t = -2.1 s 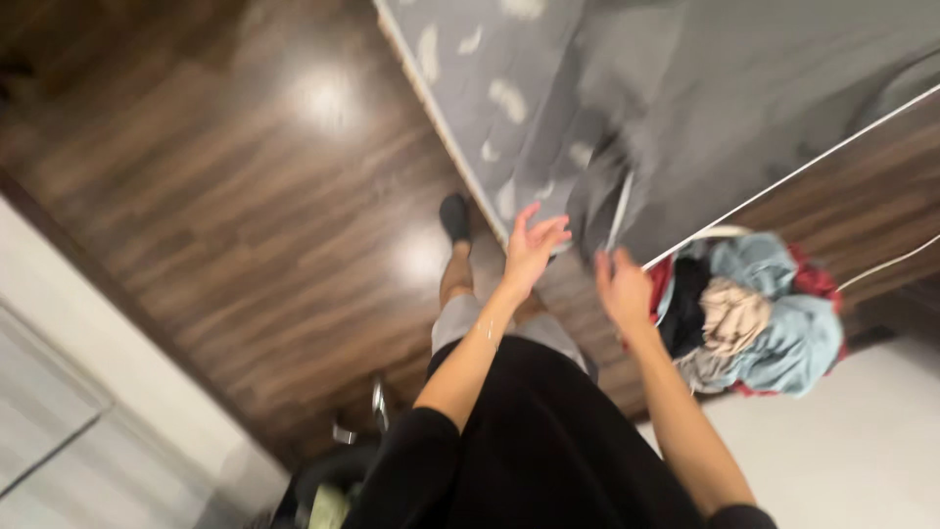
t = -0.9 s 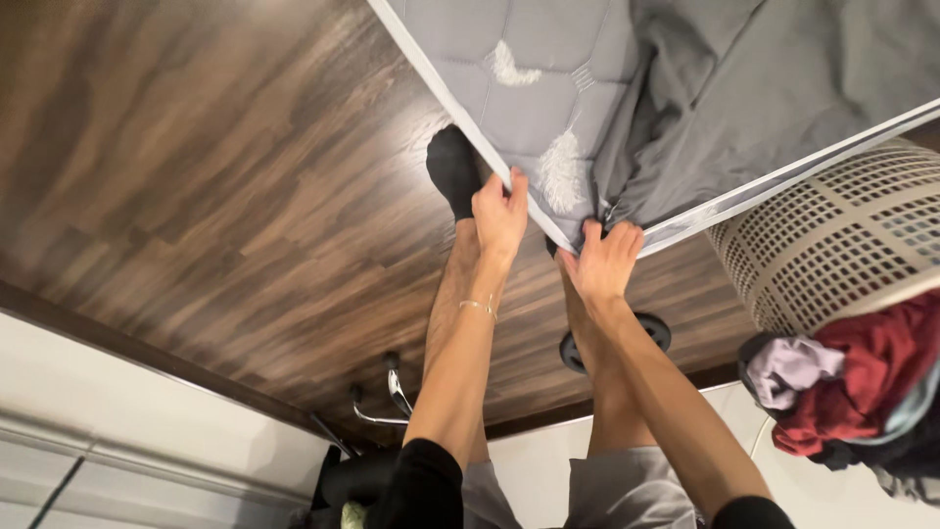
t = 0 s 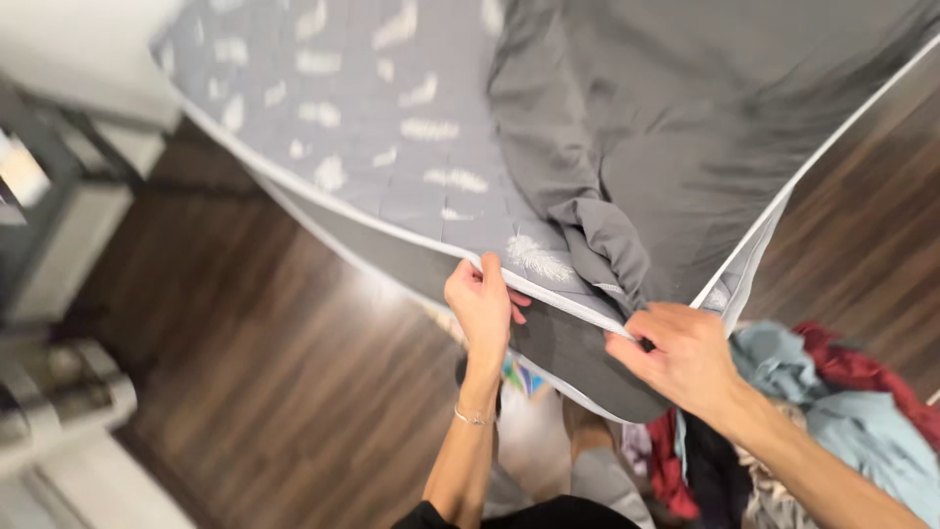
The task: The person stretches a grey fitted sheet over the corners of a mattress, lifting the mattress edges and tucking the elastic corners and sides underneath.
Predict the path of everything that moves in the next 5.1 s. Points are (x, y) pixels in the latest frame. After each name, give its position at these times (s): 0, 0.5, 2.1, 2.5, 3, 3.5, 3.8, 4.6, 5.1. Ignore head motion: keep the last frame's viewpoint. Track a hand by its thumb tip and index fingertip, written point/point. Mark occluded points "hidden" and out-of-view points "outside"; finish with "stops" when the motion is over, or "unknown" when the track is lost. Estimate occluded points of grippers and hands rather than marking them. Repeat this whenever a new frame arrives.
grey feather-patterned mattress: (499, 147) outside outside outside outside outside stops
grey fitted sheet: (676, 125) (676, 125) (676, 125) (676, 125) outside outside outside outside outside
left hand: (490, 251)/(498, 278) outside outside outside outside unknown
right hand: (611, 336)/(633, 339) outside outside outside outside unknown

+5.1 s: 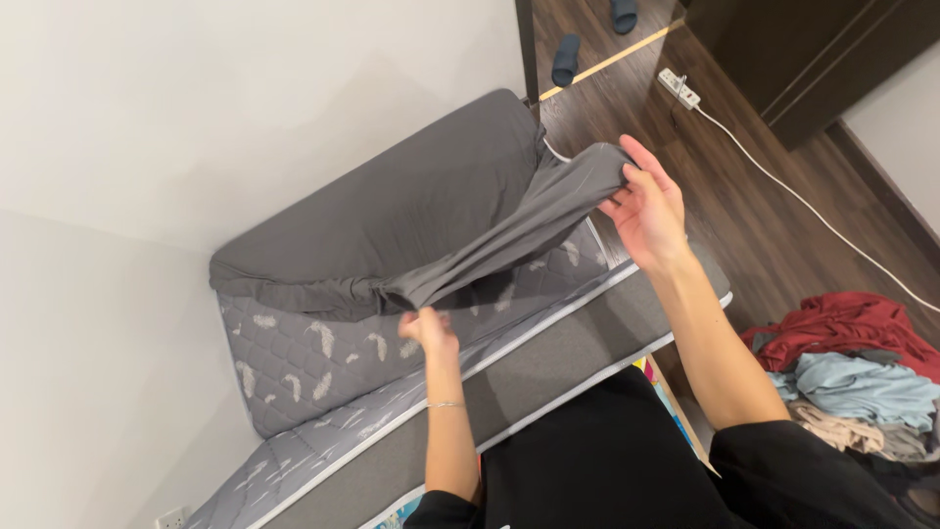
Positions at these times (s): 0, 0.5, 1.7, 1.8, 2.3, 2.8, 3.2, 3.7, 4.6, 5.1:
grey fitted sheet: (419, 220) (419, 218) (491, 223) (493, 227) (483, 242) (455, 234) (442, 235) (424, 240) (378, 275) (385, 277)
left hand: (436, 298)/(413, 300) (519, 265)/(565, 269) (509, 328)/(521, 312) (495, 319)/(510, 305) (476, 376)/(490, 353) (458, 348)/(474, 327) (467, 325)/(476, 316) (364, 332)/(377, 322) (265, 374)/(279, 360) (256, 389)/(264, 395)
right hand: (630, 169)/(621, 137) (587, 203)/(580, 172) (718, 246)/(725, 238) (718, 243)/(723, 237) (718, 235)/(717, 238) (656, 281)/(628, 279) (543, 298)/(526, 297) (546, 298)/(539, 287) (593, 341)/(583, 319) (352, 418)/(345, 409)

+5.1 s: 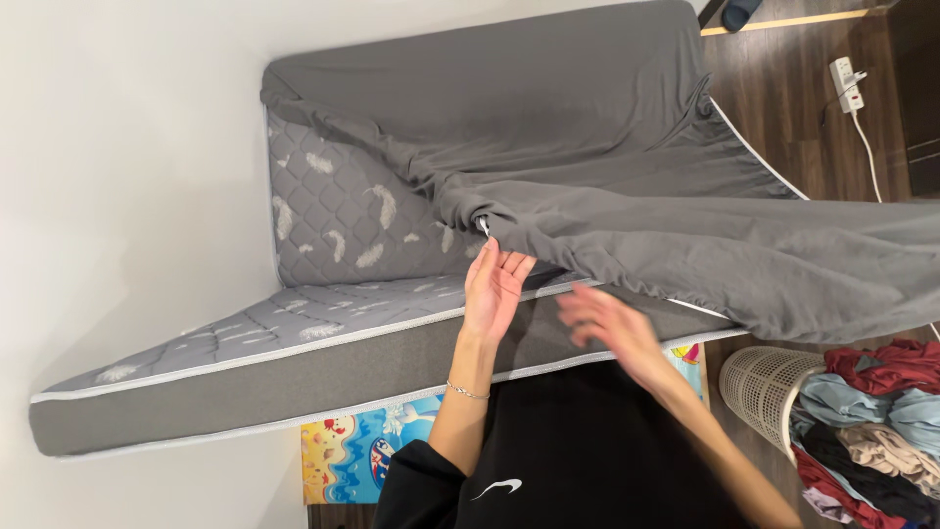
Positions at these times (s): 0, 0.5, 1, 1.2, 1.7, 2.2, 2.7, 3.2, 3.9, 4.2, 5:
grey feather-patterned mattress: (470, 250) (470, 250) (470, 250) (470, 250) (470, 250) (470, 250) (470, 250) (470, 250) (351, 239) (364, 231) (339, 228)
grey fitted sheet: (573, 162) (542, 157) (531, 173) (523, 177) (531, 176) (481, 212) (484, 236) (481, 217) (415, 212) (403, 205) (322, 218)
left hand: (491, 237)/(500, 248) (432, 221)/(453, 208) (438, 249)/(461, 232) (462, 265)/(490, 262) (451, 237)/(464, 228) (301, 364)/(309, 349) (341, 365)/(349, 371) (332, 298)/(339, 306) (336, 286)/(333, 281) (254, 291)/(284, 272) (116, 349)/(130, 338)
right hand: (608, 310)/(583, 296) (677, 219)/(618, 206) (568, 245)/(538, 241) (533, 252)/(512, 254) (563, 263)/(543, 260) (532, 276)/(489, 279) (496, 294)/(466, 304) (502, 284)/(467, 291) (496, 300)/(488, 287) (502, 290)/(490, 271) (496, 307)/(485, 279)

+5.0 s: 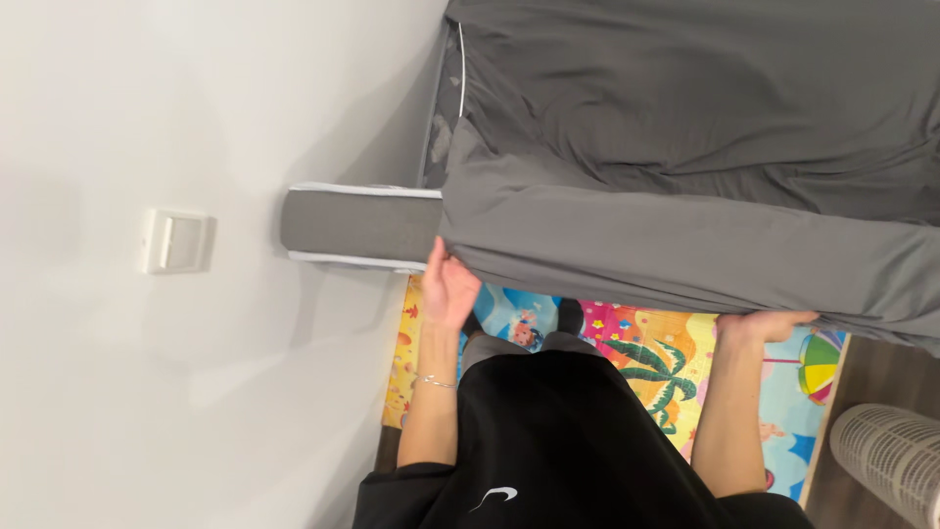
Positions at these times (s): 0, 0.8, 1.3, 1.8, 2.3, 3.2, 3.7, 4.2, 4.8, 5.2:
grey feather-patterned mattress: (661, 176) (529, 188) stops
grey fitted sheet: (690, 162) (604, 175) (536, 139) (568, 152) (494, 190) (520, 207) (470, 183) (426, 153) stops
left hand: (437, 249)/(458, 242) (464, 223)/(485, 206) (443, 210)/(483, 211) (420, 138)/(442, 134) (262, 239)/(278, 226) (283, 237)/(308, 223) (281, 245)/(301, 237) (290, 256)/(294, 257) (292, 257)/(296, 255) (287, 269)/(294, 269)
right hand: (820, 310)/(788, 273) (531, 259)/(531, 249) (532, 188)/(481, 152) (502, 198)/(446, 149) (457, 261)/(424, 247) (570, 312)/(579, 311) (318, 214)/(318, 202) (294, 209)/(276, 174) (322, 179)/(315, 171) (285, 199)/(281, 193)

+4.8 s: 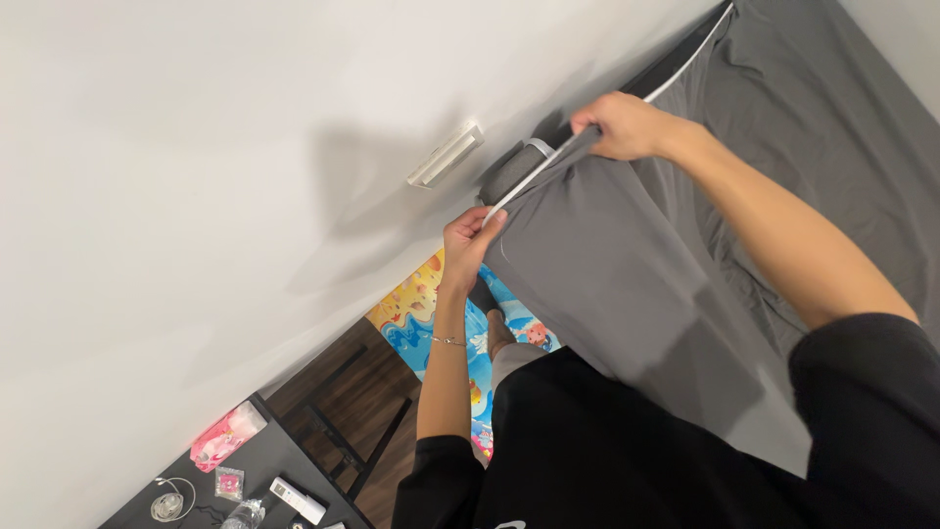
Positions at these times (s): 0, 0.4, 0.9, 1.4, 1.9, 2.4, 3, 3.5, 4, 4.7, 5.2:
grey feather-patterned mattress: (734, 250) (734, 250) (734, 250) (734, 250) (738, 400) (740, 349) (731, 343) (750, 375) (852, 522) outside outside
grey fitted sheet: (742, 242) (720, 233) (725, 242) (747, 299) (722, 361) (721, 322) (703, 323) (730, 316) (822, 409) outside outside
left hand: (501, 216)/(502, 213) (468, 205)/(471, 207) (467, 214)/(473, 215) (495, 183)/(501, 182) (482, 196)/(491, 195) (489, 194)/(509, 183) (518, 214)/(532, 200) (518, 186)/(527, 188) (647, 409)/(648, 394) outside outside/(856, 511)
right hand: (587, 159)/(581, 140) (531, 146)/(529, 134) (531, 141)/(535, 134) (799, 504)/(791, 496) (729, 480)/(715, 445) (727, 403)/(713, 381) (710, 370)/(700, 358) (731, 491)/(731, 480) (746, 470)/(743, 453) outside/(767, 527) outside

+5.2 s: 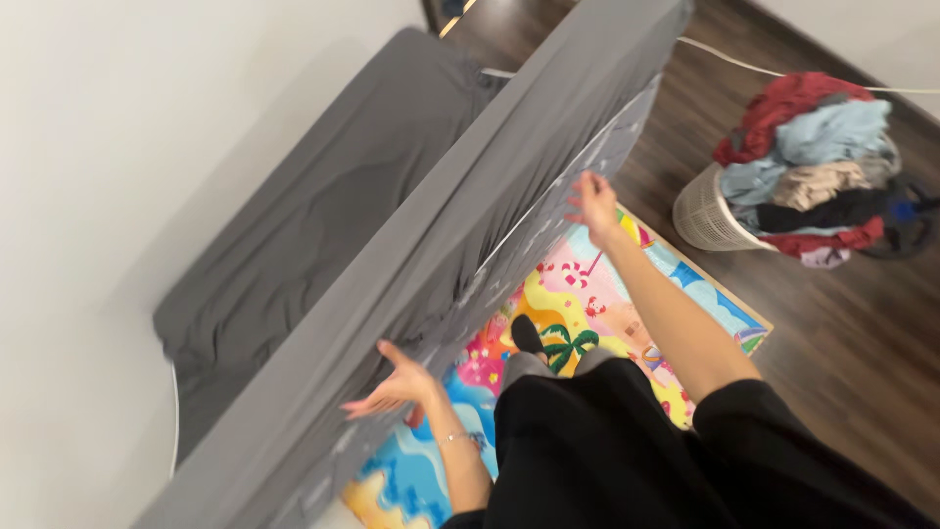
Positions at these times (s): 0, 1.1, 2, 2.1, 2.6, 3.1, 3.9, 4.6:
grey feather-patterned mattress: (397, 264) (442, 230) (445, 233) (461, 219) (477, 300) (510, 361) (608, 433) (626, 473)
grey fitted sheet: (382, 250) (436, 219) (443, 225) (455, 217) (480, 298) (511, 363) (606, 431) (625, 470)
left hand: (380, 340)/(341, 407) (483, 277)/(486, 271) (492, 259)/(476, 275) (499, 265)/(481, 282) (510, 385)/(489, 402) (539, 498)/(536, 459) outside outside
right hand: (584, 175)/(585, 174) (639, 83)/(622, 98) (680, 89)/(662, 108) (706, 98)/(688, 120) (699, 160)/(654, 179) (761, 224)/(706, 238) (832, 334)/(784, 332) (825, 394)/(793, 385)

